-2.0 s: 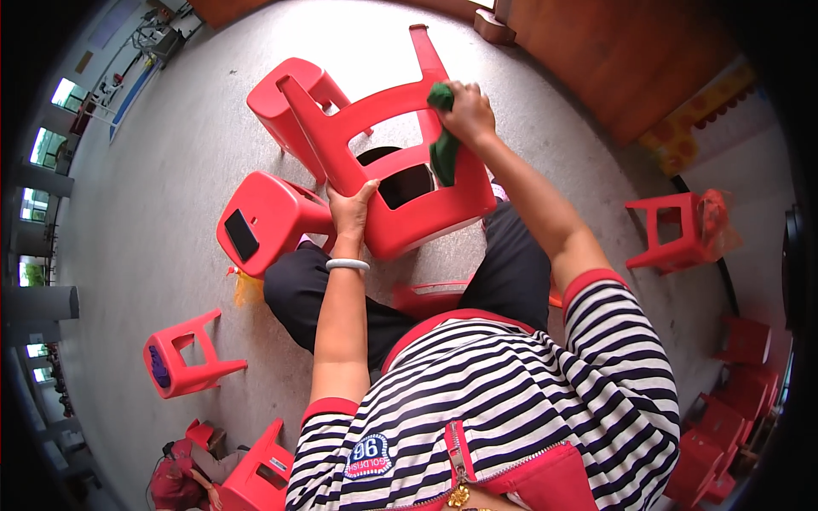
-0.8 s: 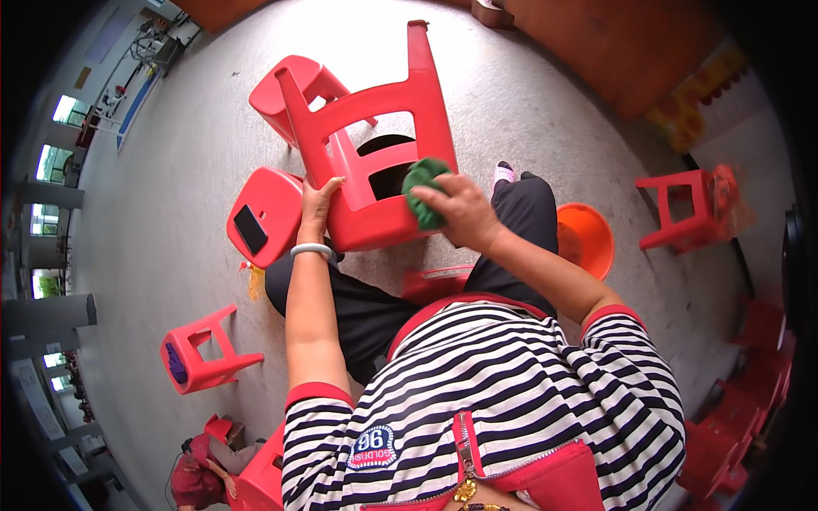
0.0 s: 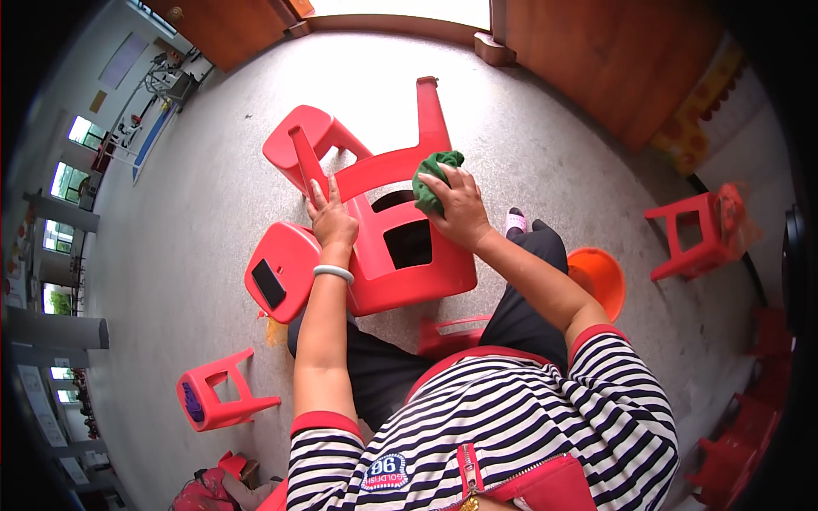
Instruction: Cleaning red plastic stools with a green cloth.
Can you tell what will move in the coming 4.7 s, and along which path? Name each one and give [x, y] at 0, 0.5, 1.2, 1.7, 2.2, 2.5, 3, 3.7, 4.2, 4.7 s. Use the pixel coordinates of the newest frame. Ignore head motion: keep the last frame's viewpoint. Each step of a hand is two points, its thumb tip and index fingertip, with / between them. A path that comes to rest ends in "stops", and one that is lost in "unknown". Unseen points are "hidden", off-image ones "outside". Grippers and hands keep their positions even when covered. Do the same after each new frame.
red plastic stool: [390, 211] [399, 213] [401, 214] [398, 211] [400, 211] [396, 213] [397, 212] [398, 212] [398, 216] [411, 209]
green cloth: [435, 179] [422, 91] [430, 95] [430, 102] [429, 109] [421, 115] [425, 115] [434, 100] [443, 131] [469, 101]
left hand: [342, 214]/[330, 173] [344, 212]/[338, 178] [346, 210]/[312, 188] [344, 212]/[313, 189] [346, 211]/[314, 187] [341, 216]/[309, 192] [343, 213]/[311, 190] [348, 210]/[317, 187] [339, 205]/[304, 187] [369, 192]/[332, 174]
right hand: [424, 208]/[421, 176] [412, 108]/[414, 87] [427, 112]/[425, 93] [428, 120]/[425, 100] [430, 124]/[426, 103] [421, 131]/[416, 108] [424, 131]/[419, 109] [431, 117]/[433, 95] [431, 139]/[432, 127] [460, 107]/[459, 97]

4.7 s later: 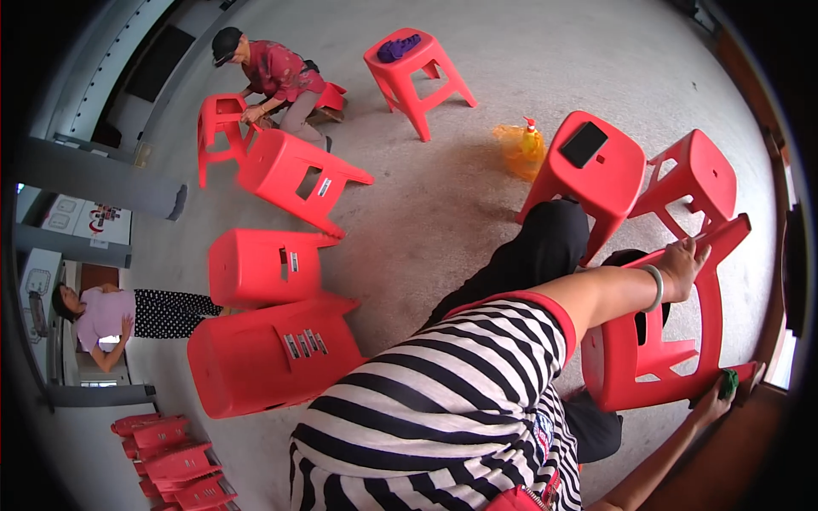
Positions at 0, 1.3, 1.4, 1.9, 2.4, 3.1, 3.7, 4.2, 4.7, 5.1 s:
red plastic stool: [665, 326] [670, 323] [667, 327] [666, 329] [666, 334] [668, 340] [668, 345] [667, 338] [670, 341] [666, 334]
green cloth: [727, 385] [743, 368] [732, 376] [749, 363] [738, 375] [754, 368] [741, 376] [702, 394] [719, 386] [730, 380]
left hand: [684, 283]/[703, 243] [679, 281]/[698, 240] [678, 280]/[696, 239] [683, 287]/[702, 247] [690, 285]/[704, 248] [691, 296]/[706, 255] [681, 296]/[702, 252] [681, 292]/[700, 249] [686, 302]/[708, 259] [684, 287]/[700, 247]
right hand: [726, 376]/[732, 373] [739, 363]/[745, 366] [730, 363]/[738, 366] [750, 360]/[761, 364] [732, 367]/[745, 370] [749, 364]/[757, 368] [738, 367]/[746, 369] [696, 385]/[710, 384] [752, 370]/[756, 377] [726, 369]/[731, 367]

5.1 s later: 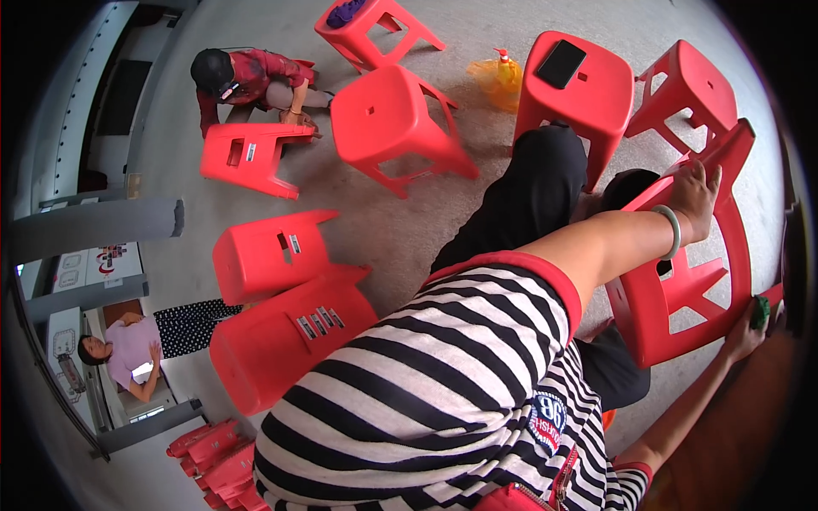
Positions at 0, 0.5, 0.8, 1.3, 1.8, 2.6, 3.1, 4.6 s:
green cloth: [759, 313] [765, 318] [776, 304] [698, 346] [699, 352] [678, 345] [728, 280] [719, 144]
left hand: [701, 208]/[711, 162] [699, 215]/[712, 165] [697, 210]/[710, 162] [704, 214]/[722, 169] [706, 282]/[727, 241] [713, 243]/[706, 253] [674, 187]/[672, 204] [650, 181]/[653, 203]
right hand: [754, 301]/[759, 298] [764, 303]/[769, 303] [768, 292]/[773, 296] [690, 327]/[707, 342] [695, 330]/[705, 340] [692, 345]/[696, 347] [707, 274]/[743, 277] [702, 150]/[720, 139]

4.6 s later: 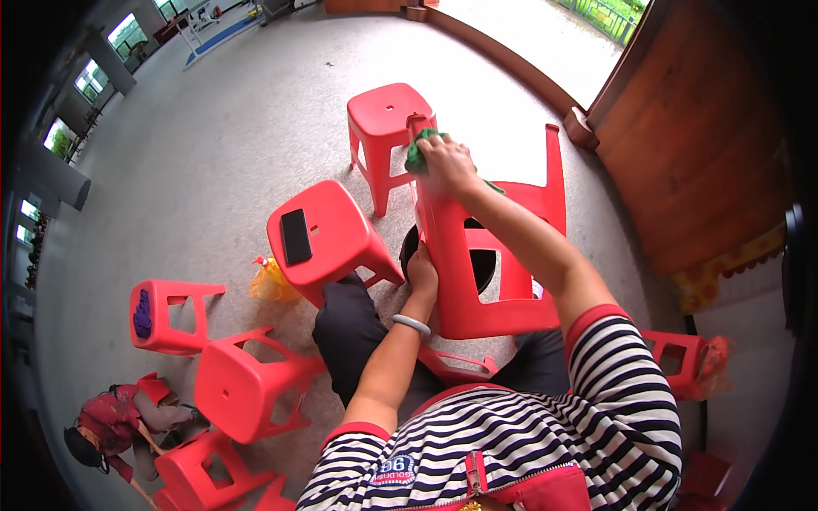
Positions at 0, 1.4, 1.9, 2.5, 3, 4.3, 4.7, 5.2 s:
green cloth: [426, 151] [435, 171] [552, 174] [483, 169] [491, 163] [505, 166] [507, 163] [512, 166]
left hand: [417, 239]/[436, 244] [431, 235]/[446, 245] [437, 233]/[453, 243] [428, 233]/[443, 242] [388, 193]/[384, 198] [258, 209]/[251, 203] [279, 236]/[288, 222] [248, 206]/[250, 194]
right hand: [421, 173]/[423, 147] [439, 197]/[429, 164] [543, 186]/[547, 164] [482, 190]/[475, 166] [477, 168]/[489, 153] [494, 175]/[501, 156] [497, 173]/[502, 154] [501, 174]/[507, 157]

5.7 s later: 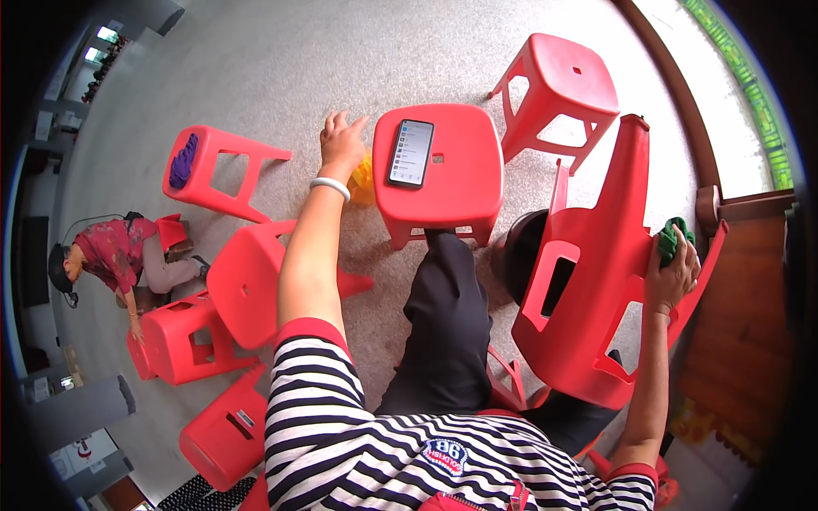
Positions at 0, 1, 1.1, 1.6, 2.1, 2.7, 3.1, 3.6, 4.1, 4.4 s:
left hand: [355, 137]/[366, 117] [354, 152]/[361, 133] [355, 152]/[363, 132] [374, 153]/[384, 131] [388, 147]/[402, 127] [371, 146]/[380, 118] [364, 178]/[367, 147] [372, 189]/[373, 156] [383, 192]/[376, 159] [385, 190]/[375, 157]

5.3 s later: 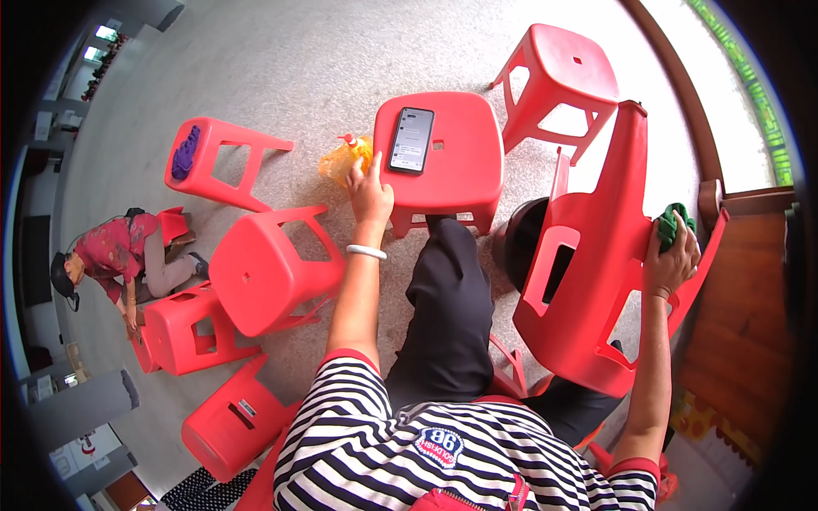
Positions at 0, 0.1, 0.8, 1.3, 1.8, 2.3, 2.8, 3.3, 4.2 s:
red plastic stool: [603, 268] [603, 268] [604, 268] [620, 276] [620, 275] [601, 239] [617, 270] [611, 268] [602, 268]
green cloth: [674, 224] [672, 222] [668, 216] [667, 209] [693, 243] [629, 200] [578, 343] [642, 362] [670, 280]
left hand: [381, 183]/[378, 153] [380, 186]/[377, 156] [524, 182]/[531, 154] [614, 255]/[585, 186] [620, 249]/[571, 200] [555, 177]/[567, 168] [591, 196]/[582, 192] [613, 232]/[588, 192] [583, 230]/[575, 164]
right hand: [659, 223]/[675, 212] [658, 223]/[674, 211] [654, 215]/[671, 204] [649, 206]/[669, 196] [674, 245]/[694, 235] [571, 209]/[595, 182] [553, 369]/[556, 354] [632, 380]/[649, 370] [671, 273]/[691, 267]

